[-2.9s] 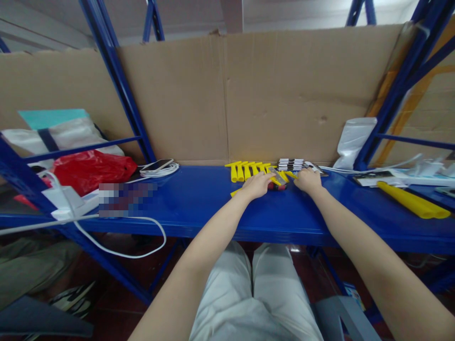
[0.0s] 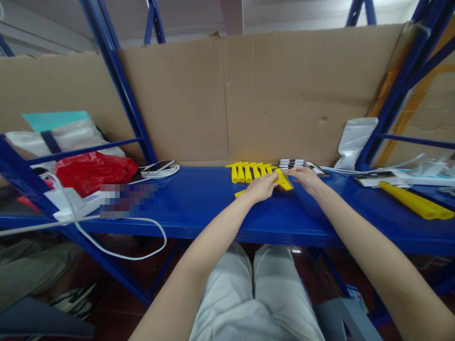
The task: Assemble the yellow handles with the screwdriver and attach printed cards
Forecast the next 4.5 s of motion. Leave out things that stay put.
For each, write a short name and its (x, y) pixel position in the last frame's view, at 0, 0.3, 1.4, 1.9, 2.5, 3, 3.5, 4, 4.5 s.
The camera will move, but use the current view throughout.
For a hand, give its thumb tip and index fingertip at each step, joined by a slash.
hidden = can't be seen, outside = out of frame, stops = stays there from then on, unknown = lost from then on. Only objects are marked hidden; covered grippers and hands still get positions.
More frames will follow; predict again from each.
left hand: (275, 183)/(278, 181) (274, 182)/(276, 179) (275, 183)/(276, 180) (275, 185)/(277, 184) (279, 188)/(280, 185) (277, 184)/(278, 183) (275, 184)/(277, 170) (268, 183)/(272, 170) (268, 184)/(272, 171)
right hand: (280, 171)/(288, 174) (299, 169)/(298, 169) (302, 181)/(300, 181) (292, 175)/(293, 177) (281, 177)/(283, 178) (280, 173)/(282, 172) (275, 176)/(281, 180) (294, 170)/(289, 170) (303, 181)/(299, 179)

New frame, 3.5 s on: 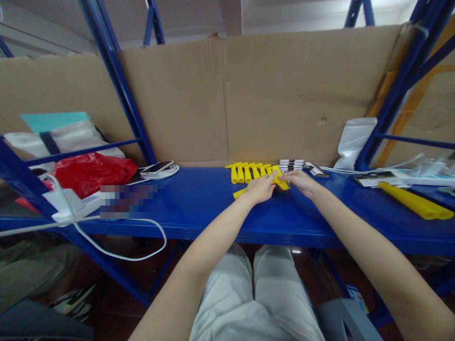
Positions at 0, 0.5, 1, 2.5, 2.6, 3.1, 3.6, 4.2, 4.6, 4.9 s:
yellow T-shaped scraper handle: (277, 180) (273, 177) (273, 177) (258, 169) (257, 169) (253, 196) (253, 196) (250, 194) stops
flat yellow clamp plate: (281, 181) (278, 177) (278, 177) (263, 161) (262, 160) hidden hidden hidden hidden hidden
red and black screwdriver: (278, 189) (278, 189) (278, 189) (278, 189) (278, 189) (278, 189) (278, 189) (272, 186) (270, 187) (269, 179)
left hand: (274, 184)/(277, 170) (267, 183)/(272, 170) (267, 184)/(272, 172) (261, 170)/(265, 156) (260, 169)/(263, 157) (270, 183)/(269, 180) (269, 184)/(269, 179) (263, 180)/(261, 176) stops
right hand: (274, 177)/(280, 180) (294, 171)/(289, 170) (303, 181)/(298, 180) (302, 181)/(299, 182) (299, 179)/(295, 180) (280, 175)/(280, 177) (277, 176)/(277, 178) (277, 188)/(281, 190) (277, 190)/(279, 191) (278, 175)/(282, 179)

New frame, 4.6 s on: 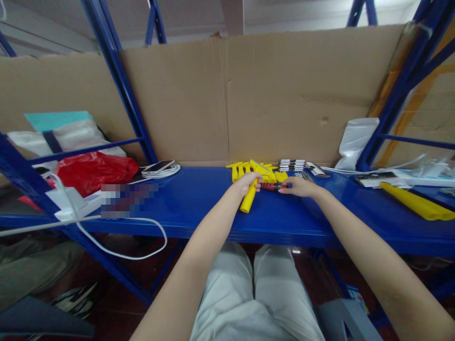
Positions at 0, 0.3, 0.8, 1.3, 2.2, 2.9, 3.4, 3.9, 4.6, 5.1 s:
red and black screwdriver: (272, 187) (270, 179) (295, 167) (297, 163) (296, 164) (296, 164) (295, 164) (296, 163) (295, 163) (293, 160)
right hand: (278, 190)/(280, 191) (279, 175)/(283, 179) (308, 150)/(307, 157) (314, 147)/(316, 158) (312, 147)/(314, 158) (311, 150)/(312, 156) (314, 151)/(313, 156) (317, 149)/(316, 153) (316, 149)/(315, 153) (310, 153)/(307, 147)

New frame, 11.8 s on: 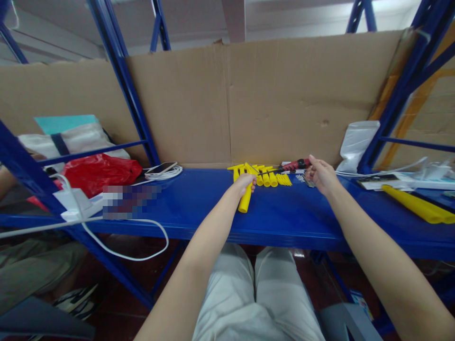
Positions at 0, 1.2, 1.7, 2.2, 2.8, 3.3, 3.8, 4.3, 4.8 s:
red and black screwdriver: (294, 166) (294, 166) (294, 165) (293, 166) (293, 168) (293, 167) (292, 165) (295, 165) (288, 174)
right hand: (307, 153)/(312, 163) (308, 153)/(309, 162) (309, 152)/(306, 157) (307, 154)/(308, 159) (307, 152)/(315, 164) (306, 154)/(307, 160) (305, 156)/(311, 163) (308, 153)/(318, 163) (296, 161)/(306, 168)

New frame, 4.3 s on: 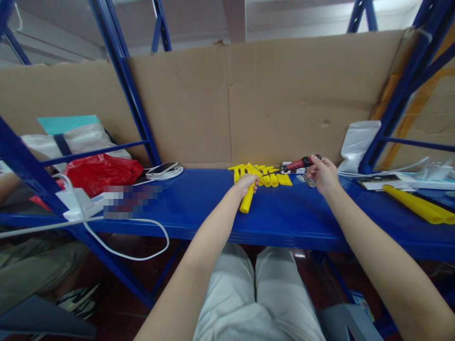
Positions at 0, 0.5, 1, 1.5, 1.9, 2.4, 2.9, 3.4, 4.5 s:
red and black screwdriver: (296, 165) (289, 174) (271, 190) stops
right hand: (309, 153)/(319, 163) (297, 161)/(307, 168) (278, 192)/(285, 192) (280, 189)/(285, 191) (287, 185)/(289, 190) (304, 186)/(302, 181) (306, 186)/(302, 177) (308, 185)/(302, 178) (300, 187)/(300, 191)

